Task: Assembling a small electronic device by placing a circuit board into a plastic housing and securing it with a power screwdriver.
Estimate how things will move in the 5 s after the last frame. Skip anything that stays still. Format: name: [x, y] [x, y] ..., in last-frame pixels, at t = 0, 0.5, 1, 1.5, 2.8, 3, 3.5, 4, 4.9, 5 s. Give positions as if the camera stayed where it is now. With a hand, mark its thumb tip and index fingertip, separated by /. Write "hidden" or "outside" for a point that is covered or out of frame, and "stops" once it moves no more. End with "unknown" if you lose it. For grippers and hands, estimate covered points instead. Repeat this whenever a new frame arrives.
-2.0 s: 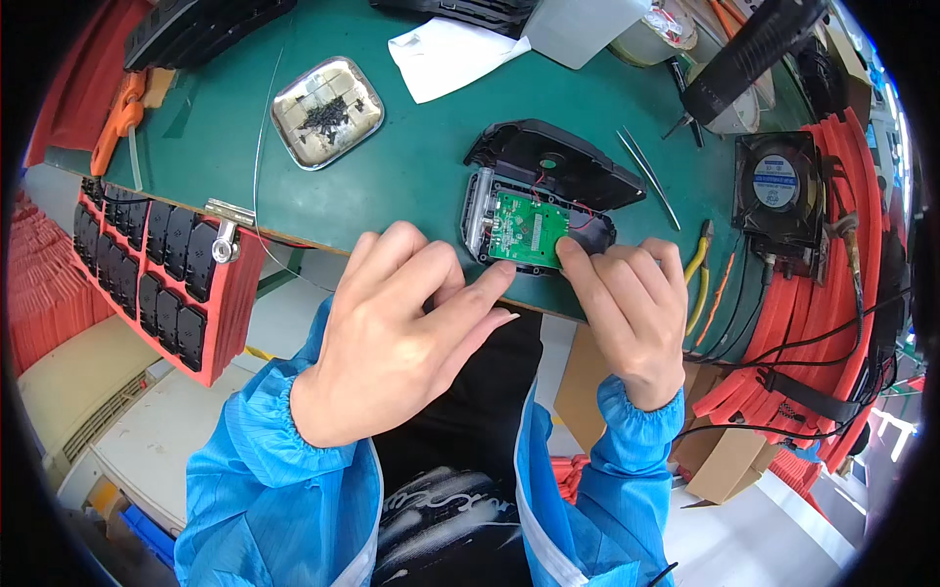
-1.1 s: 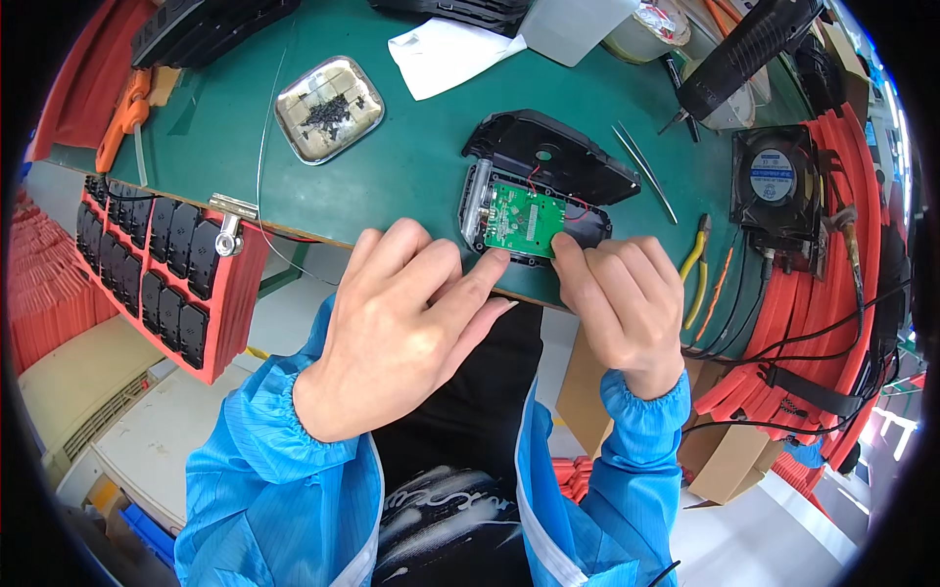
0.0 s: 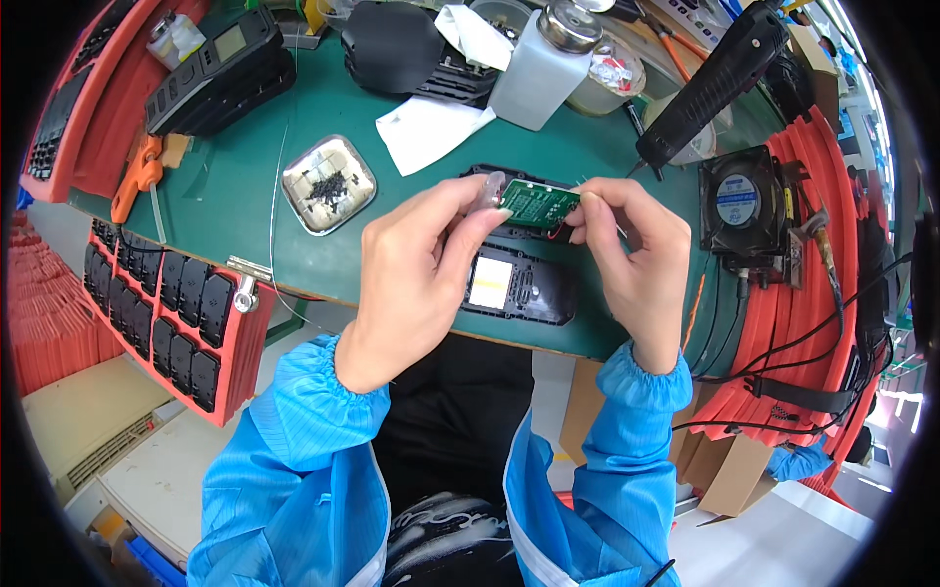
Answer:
green circuit board: [538, 204] [529, 214] [526, 218] [520, 212] [524, 204] [490, 214] [501, 217] stops
left hand: [493, 218]/[485, 197] [489, 229]/[481, 223] [488, 231]/[478, 224] [461, 222]/[460, 195] [434, 221]/[403, 169] [394, 242]/[374, 180] [412, 267]/[394, 192] stops
right hand: [586, 208]/[583, 196] [580, 190]/[578, 172] [551, 63]/[608, 40] [623, 131]/[657, 115] [554, 327]/[560, 310] [563, 342]/[570, 336] [566, 355]/[577, 346] [568, 352]/[577, 345] stops

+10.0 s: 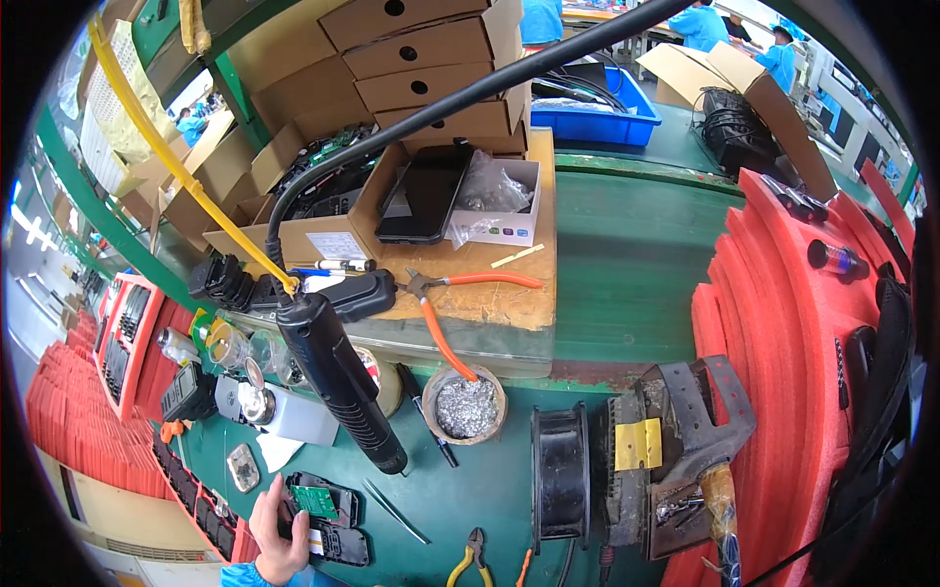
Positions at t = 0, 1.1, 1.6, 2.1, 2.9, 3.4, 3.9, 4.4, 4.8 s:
left hand: [298, 518]/[277, 477] [297, 518]/[277, 478] [301, 516]/[275, 476] [299, 518]/[275, 477] [298, 518]/[277, 477] [303, 518]/[276, 477] [298, 517]/[278, 477] [299, 495]/[280, 458] [307, 497]/[281, 454]

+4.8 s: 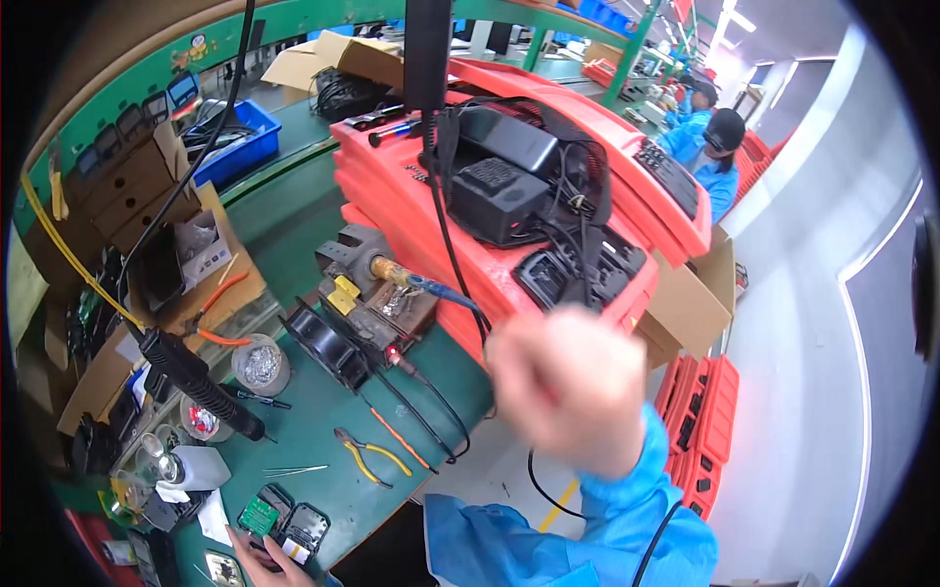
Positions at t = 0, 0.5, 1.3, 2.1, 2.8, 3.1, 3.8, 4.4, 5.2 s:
right hand: [491, 360]/[503, 346] [503, 208]/[555, 184] [507, 214]/[538, 157] [516, 215]/[535, 157] [512, 211]/[526, 151] [510, 219]/[517, 156] [516, 217]/[534, 155] [523, 274]/[522, 185] [530, 271]/[537, 196]

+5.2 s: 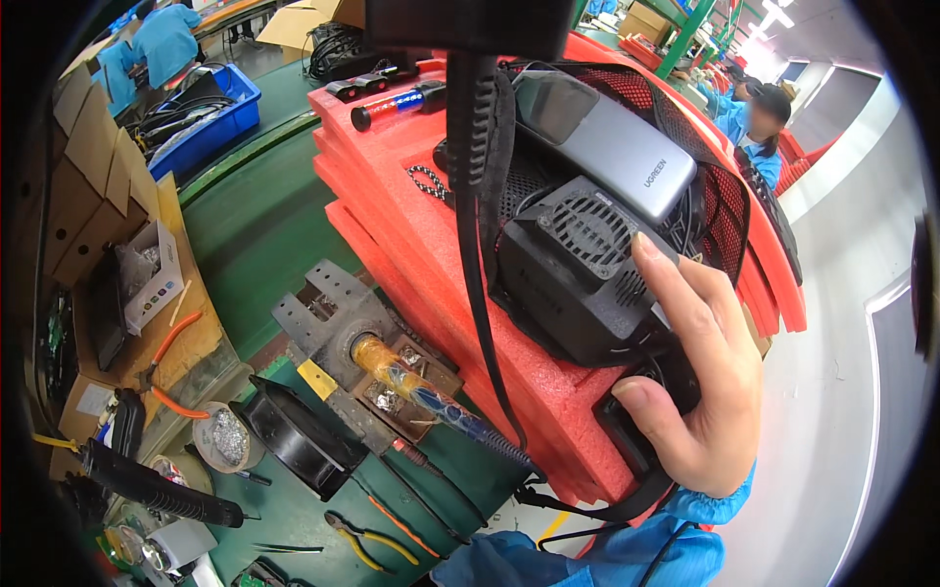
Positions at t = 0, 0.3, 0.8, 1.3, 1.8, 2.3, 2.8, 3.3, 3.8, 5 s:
right hand: [624, 396]/[650, 259] [635, 391]/[658, 257] [637, 389]/[657, 253] [642, 388]/[656, 249] [639, 391]/[661, 247] [638, 387]/[659, 248] [650, 391]/[671, 253] [645, 384]/[674, 253] [651, 381]/[678, 251] [718, 554]/[780, 451]

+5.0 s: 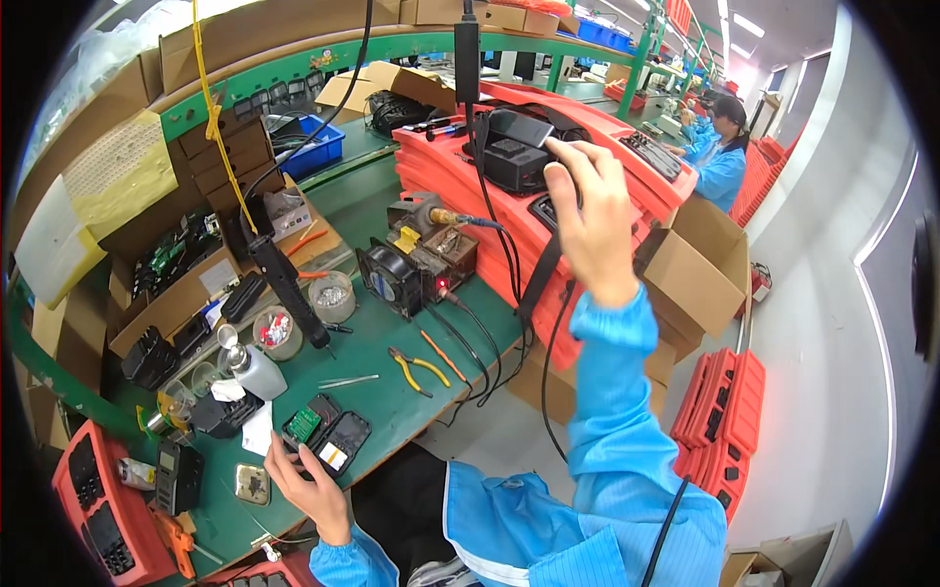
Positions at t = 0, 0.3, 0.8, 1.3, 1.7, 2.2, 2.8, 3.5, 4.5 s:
left hand: [301, 449]/[272, 429] [244, 556]/[201, 497] outside outside unknown
right hand: [544, 178]/[549, 150] [258, 556]/[210, 515] outside outside outside outside [343, 467]/[336, 474] [370, 420]/[376, 424] [356, 417]/[354, 390]

